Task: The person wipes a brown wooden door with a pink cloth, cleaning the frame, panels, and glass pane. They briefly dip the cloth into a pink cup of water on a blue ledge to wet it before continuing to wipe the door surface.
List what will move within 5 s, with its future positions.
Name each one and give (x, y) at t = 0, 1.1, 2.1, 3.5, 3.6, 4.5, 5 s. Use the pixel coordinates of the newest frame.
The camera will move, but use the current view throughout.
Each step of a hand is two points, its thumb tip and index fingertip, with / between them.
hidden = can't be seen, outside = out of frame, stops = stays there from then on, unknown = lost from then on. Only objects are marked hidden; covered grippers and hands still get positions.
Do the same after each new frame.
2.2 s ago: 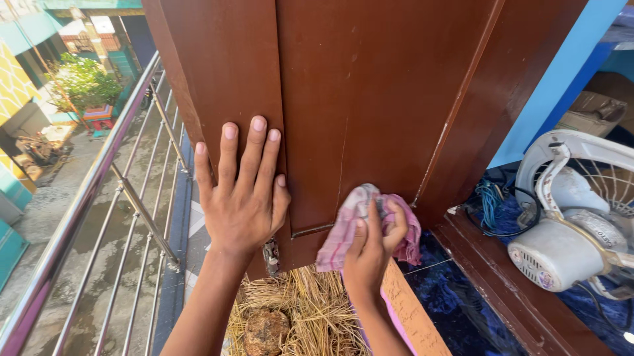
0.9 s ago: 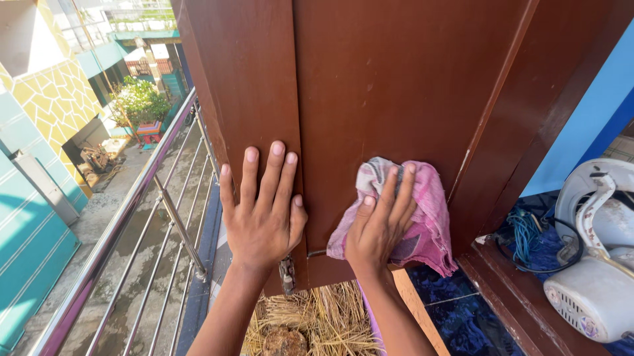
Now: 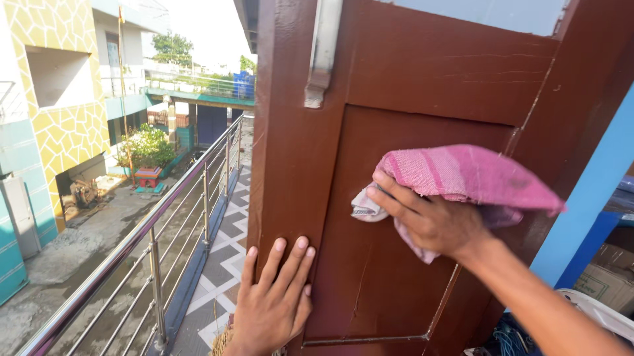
pink cloth: (451, 188) (357, 162) (369, 210) (357, 179) (348, 190) (347, 227) (345, 194)
left hand: (304, 288)/(308, 251) (309, 285)/(315, 260) (290, 78)/(278, 16) (274, 91)/(272, 95) (274, 91)/(272, 93) (274, 94)/(268, 87) (276, 94)/(272, 96)
right hand: (400, 208)/(372, 190) (321, 201)/(270, 175) (327, 220)/(296, 189) (304, 200)/(276, 167) (298, 205)/(271, 170) (308, 245)/(269, 217) (303, 211)/(273, 180)

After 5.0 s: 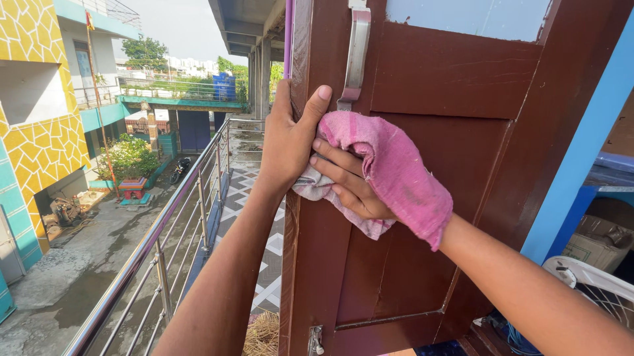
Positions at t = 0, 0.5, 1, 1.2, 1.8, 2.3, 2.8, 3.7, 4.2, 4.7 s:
pink cloth: (378, 170) (397, 180) (388, 192) (397, 207) (410, 211) (475, 192) (434, 219) outside hidden hidden
left hand: (326, 89)/(312, 90) (326, 86)/(313, 84) (324, 88)/(309, 82) (325, 87)/(311, 86) (316, 83)/(304, 78) (320, 86)/(310, 80) (319, 89)/(311, 83) outside unknown
right hand: (341, 187)/(317, 162) (361, 193)/(333, 172) (355, 207)/(327, 189) (363, 213)/(345, 207) (364, 207)/(357, 181) (432, 182)/(435, 155) (387, 213)/(378, 195) outside unknown

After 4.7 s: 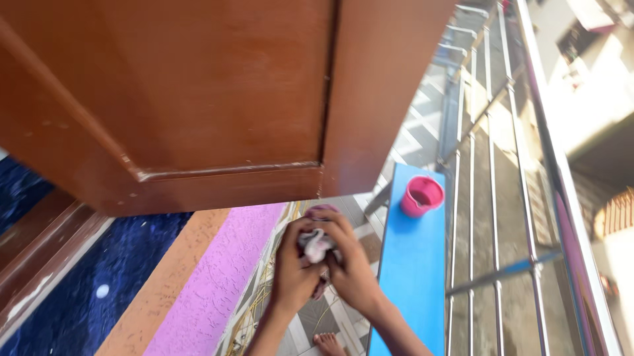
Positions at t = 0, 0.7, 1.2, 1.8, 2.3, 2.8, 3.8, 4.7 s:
pink cloth: (318, 245) (456, 263) (400, 216) (363, 203) (359, 213) (370, 231) (372, 214) (247, 282)
left hand: (323, 256)/(315, 225) (410, 283)/(455, 252) (377, 240)/(363, 207) (348, 217)/(351, 193) (348, 231)/(351, 213) (355, 240)/(358, 233) (355, 226)/(355, 203) (240, 314)/(218, 267)
right hand: (328, 257)/(311, 227) (453, 273)/(468, 262) (421, 222)/(420, 206) (368, 209)/(365, 192) (358, 225)/(357, 204) (376, 235)/(364, 217) (368, 220)/(374, 201) (246, 308)/(240, 272)

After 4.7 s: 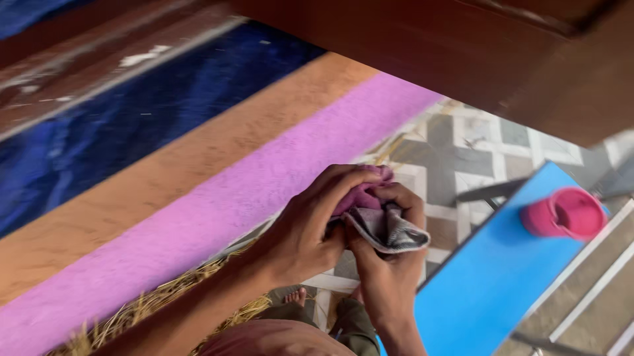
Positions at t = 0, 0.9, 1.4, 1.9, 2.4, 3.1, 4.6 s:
pink cloth: (378, 213) outside outside outside hidden hidden hidden
left hand: (341, 228)/(380, 173) outside unknown
right hand: (350, 229)/(378, 194) outside outside unknown

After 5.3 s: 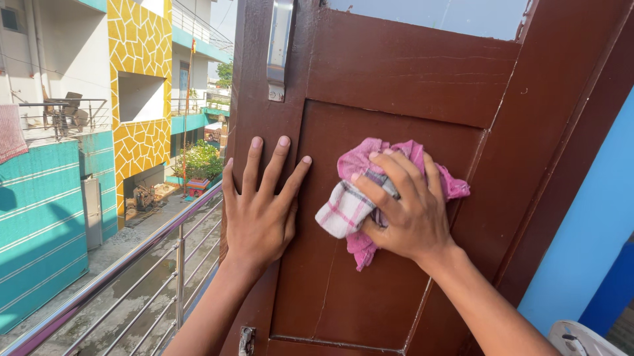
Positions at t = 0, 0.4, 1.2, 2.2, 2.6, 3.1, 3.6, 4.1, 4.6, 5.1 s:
pink cloth: (376, 193) (413, 191) (408, 203) (472, 165) (518, 179) (556, 76) (538, 111) (544, 72) (552, 30) (556, 17)
left hand: (293, 198)/(307, 158) (287, 199)/(304, 159) (289, 197)/(299, 161) (346, 177)/(363, 138) (488, 145)/(522, 99) (524, 53)/(546, 0) (515, 52)/outside (489, 29)/outside (476, 35)/outside (478, 20)/outside
right hand: (353, 216)/(357, 179) (378, 204)/(402, 169) (382, 222)/(380, 197) (444, 168)/(485, 138) (505, 184)/(551, 156) (562, 81)/(577, 37) (540, 107)/(535, 91) (523, 93)/(547, 41) (513, 27)/outside (519, 25)/outside

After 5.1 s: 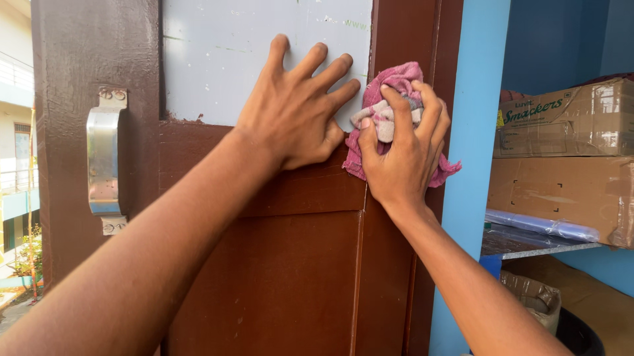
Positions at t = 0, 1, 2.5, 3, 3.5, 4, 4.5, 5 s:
pink cloth: (391, 121) (390, 118) (390, 57) (385, 99) (388, 62) (391, 28) (389, 92) (389, 43)
left hand: (332, 122)/(348, 77) (324, 102)/(338, 68) (318, 96)/(333, 58) (317, 97)/(332, 61) (317, 95)/(332, 58) (318, 93)/(330, 45) stops
right hand: (366, 126)/(384, 94) (371, 123)/(379, 91) (362, 62)/(380, 25) (358, 112)/(376, 73) (359, 72)/(375, 35) (364, 39)/outside (363, 110)/(397, 51) (365, 61)/(388, 2)

